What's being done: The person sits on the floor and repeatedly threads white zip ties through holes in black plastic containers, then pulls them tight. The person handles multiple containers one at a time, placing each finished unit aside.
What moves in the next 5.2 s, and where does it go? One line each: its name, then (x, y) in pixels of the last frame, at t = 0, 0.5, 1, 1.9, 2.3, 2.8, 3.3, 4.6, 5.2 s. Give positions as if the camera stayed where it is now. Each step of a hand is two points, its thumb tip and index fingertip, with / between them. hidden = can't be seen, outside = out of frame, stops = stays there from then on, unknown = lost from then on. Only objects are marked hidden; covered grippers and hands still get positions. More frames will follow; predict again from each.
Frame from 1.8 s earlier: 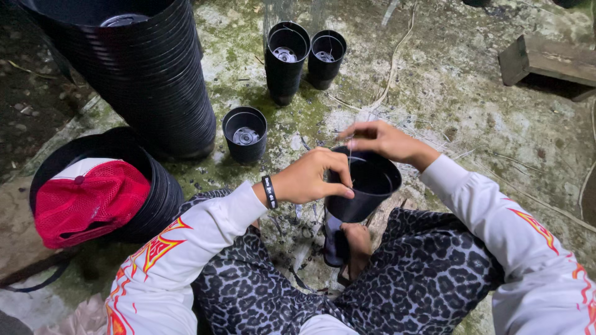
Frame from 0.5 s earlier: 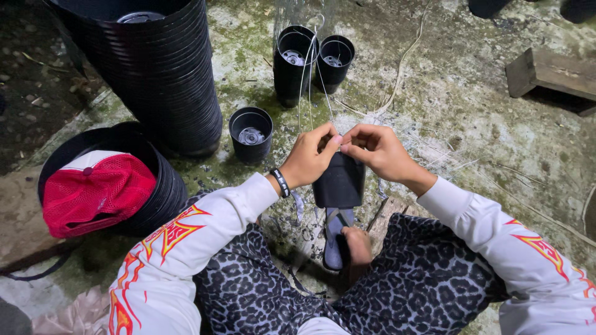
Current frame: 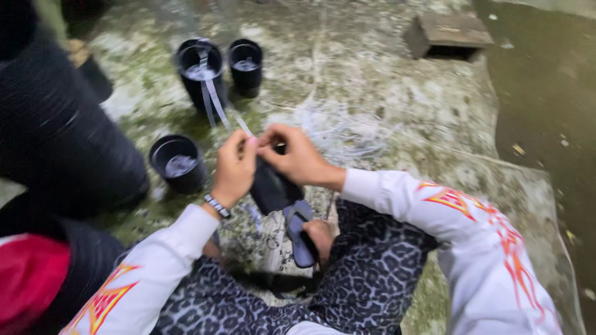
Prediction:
small black plastic pot: (275, 186) (263, 185) (265, 192) (270, 178) (254, 150) (238, 132) (246, 133) (274, 151) (265, 164)
thin white wire hanger: (212, 95) (212, 89) (236, 72) (278, 62) (235, 87) (227, 89) (241, 88) (278, 104) (275, 63)
left hand: (254, 140)/(254, 146) (240, 139)/(240, 146) (254, 150)/(251, 154) (265, 172)/(257, 160) (266, 166)/(258, 156) (260, 162)/(258, 161) (277, 166)/(277, 158) (279, 174)/(272, 168) (270, 163)/(266, 154)
right hand: (259, 150)/(264, 146) (257, 158)/(252, 152) (260, 171)/(253, 167) (279, 162)/(282, 160) (277, 150)/(285, 150) (278, 146)/(278, 126) (286, 141)/(277, 130) (293, 139)/(299, 147) (271, 136)/(269, 133)

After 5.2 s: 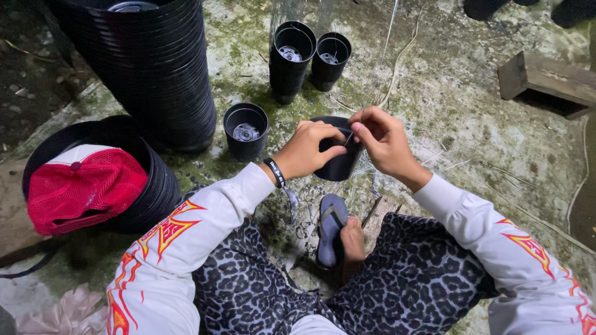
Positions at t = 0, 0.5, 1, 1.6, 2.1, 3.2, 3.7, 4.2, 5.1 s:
small black plastic pot: (337, 151) (341, 162) (341, 159) (336, 147) (334, 150) (353, 121) (356, 113) (351, 110) (328, 107)
thin white wire hanger: (385, 56) (385, 57) (382, 54) (378, 45) (357, 45) (333, 67) (328, 60) (319, 52) (313, 56)
left hand: (342, 151)/(340, 142) (344, 148)/(343, 144) (346, 145)/(346, 138) (344, 156)/(351, 149) (334, 135)/(336, 116) (331, 129)/(324, 129) (335, 130)/(331, 118) (330, 130)/(321, 108) (330, 141)/(332, 131)
right hand: (354, 126)/(352, 122) (357, 124)/(358, 125) (356, 120)/(356, 121) (353, 122)/(351, 121) (349, 144)/(352, 134) (342, 146)/(352, 141) (338, 147)/(347, 145) (343, 150)/(344, 147) (360, 149)/(364, 111)

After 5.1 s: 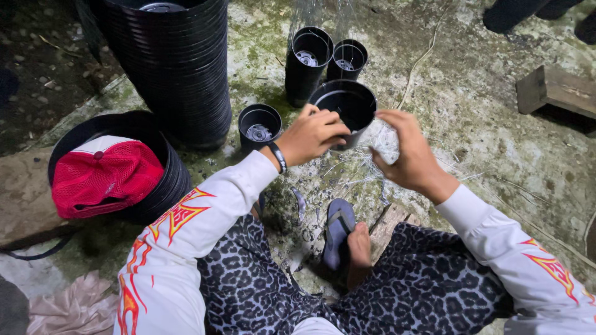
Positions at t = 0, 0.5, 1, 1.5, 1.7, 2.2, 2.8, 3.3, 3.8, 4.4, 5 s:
small black plastic pot: (343, 110) (351, 159) (332, 193) (334, 199) (335, 199) (332, 199) (333, 196) (335, 191) (349, 49) (313, 33) (319, 49)
thin white wire hanger: (331, 61) (339, 113) (318, 125) (314, 130) (315, 129) (312, 129) (314, 127) (313, 125) hidden hidden hidden
left hand: (343, 144)/(345, 134) (339, 109)/(331, 103) (303, 75)/(314, 76) (291, 64)/(304, 68) (297, 65)/(307, 70) (291, 60)/(299, 74) (299, 59)/(304, 78) (298, 65)/(299, 58) (334, 125)/(329, 111) (339, 166)/(340, 148) (339, 164)/(343, 143)
right hand: (372, 153)/(378, 115) (352, 173)/(349, 156) (354, 214)/(339, 200) (344, 224)/(334, 212) (343, 225)/(335, 214) (340, 226)/(332, 214) (340, 221)/(331, 213) (353, 217)/(331, 205) (359, 85)/(348, 65) (307, 60)/(313, 60) (336, 86)/(345, 70)

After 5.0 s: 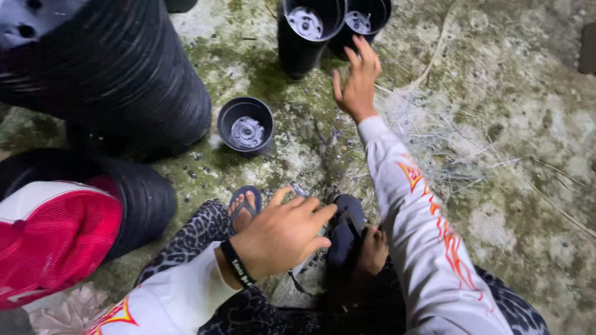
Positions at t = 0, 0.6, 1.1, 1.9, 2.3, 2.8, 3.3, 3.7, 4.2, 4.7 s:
thin white wire hanger: hidden hidden (426, 129) (441, 118) (428, 120) (439, 120) (474, 136) (557, 159) (488, 144) (433, 158)
left hand: (327, 244)/(334, 207) (334, 238)/(338, 204) (330, 238)/(337, 203) (318, 234)/(324, 200) (323, 236)/(330, 202) (324, 236)/(332, 200) (320, 238)/(327, 203) (318, 242)/(326, 205) (318, 248)/(326, 212) (326, 255)/(332, 217)
right hand: (336, 72)/(349, 51) (353, 151)/(350, 143) (408, 118)/(424, 115) (438, 111)/(431, 116) (429, 125)/(433, 118) (430, 111)/(427, 110) (496, 125)/(517, 117) outside (472, 130)/(465, 132) (442, 146)/(437, 135)

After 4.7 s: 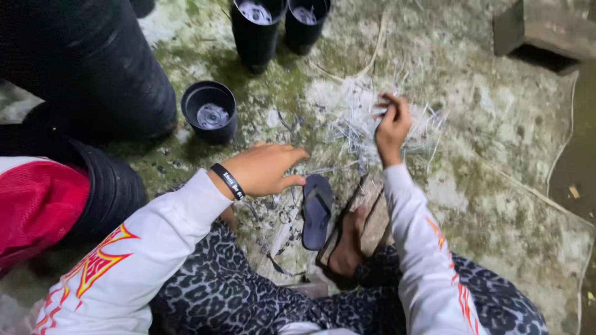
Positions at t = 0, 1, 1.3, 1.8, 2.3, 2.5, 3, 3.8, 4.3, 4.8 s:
thin white wire hanger: (386, 107) (282, 90) (291, 72) (281, 87) (287, 77) (282, 68) (272, 88) (295, 89) (303, 85) (314, 94)
left hand: (305, 183)/(307, 153) (295, 119)/(299, 118) (310, 123)/(313, 119) (289, 83)/(291, 91) (284, 50)/(286, 59) (265, 21)/(271, 30) (216, 20)/(222, 24) outside (142, 12)/(161, 42) (183, 68)/(187, 95)
right hand: (391, 96)/(385, 87) (300, 149)/(295, 158) (309, 132)/(297, 137) (304, 132)/(301, 144) (315, 138)/(313, 148) (316, 138)/(315, 148) (324, 152)/(323, 154) (418, 129)/(424, 156) (417, 106)/(428, 136) (432, 108)/(440, 130)

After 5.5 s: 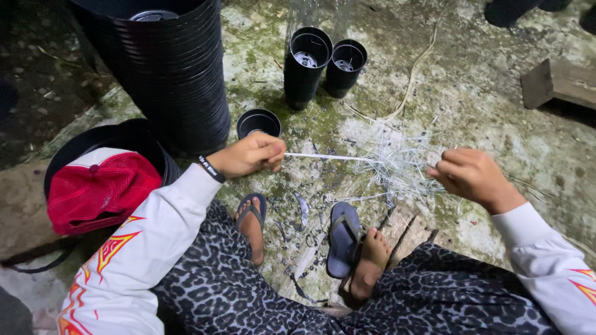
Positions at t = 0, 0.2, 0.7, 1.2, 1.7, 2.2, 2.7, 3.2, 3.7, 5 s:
thin white wire hanger: (349, 158) (351, 171) (353, 173) (354, 164) (350, 183) (356, 151) (374, 148) (366, 138) (363, 145) (365, 145)
left hand: (282, 148)/(269, 163) (278, 160)/(262, 174) (273, 165)/(257, 180) (273, 146)/(257, 159) (283, 188)/(263, 195) (278, 139)/(273, 154) (293, 127)/(305, 119) (366, 158)/(366, 160) (362, 154)/(366, 155) (360, 151)/(358, 151)
right hand: (428, 171)/(451, 175) (423, 180)/(443, 182) (455, 177)/(474, 194) (426, 177)/(457, 184) (438, 182)/(460, 195) (446, 149)/(469, 164) (422, 135)/(429, 143) (379, 135)/(393, 97) (366, 144)/(367, 143) (369, 143)/(371, 145)

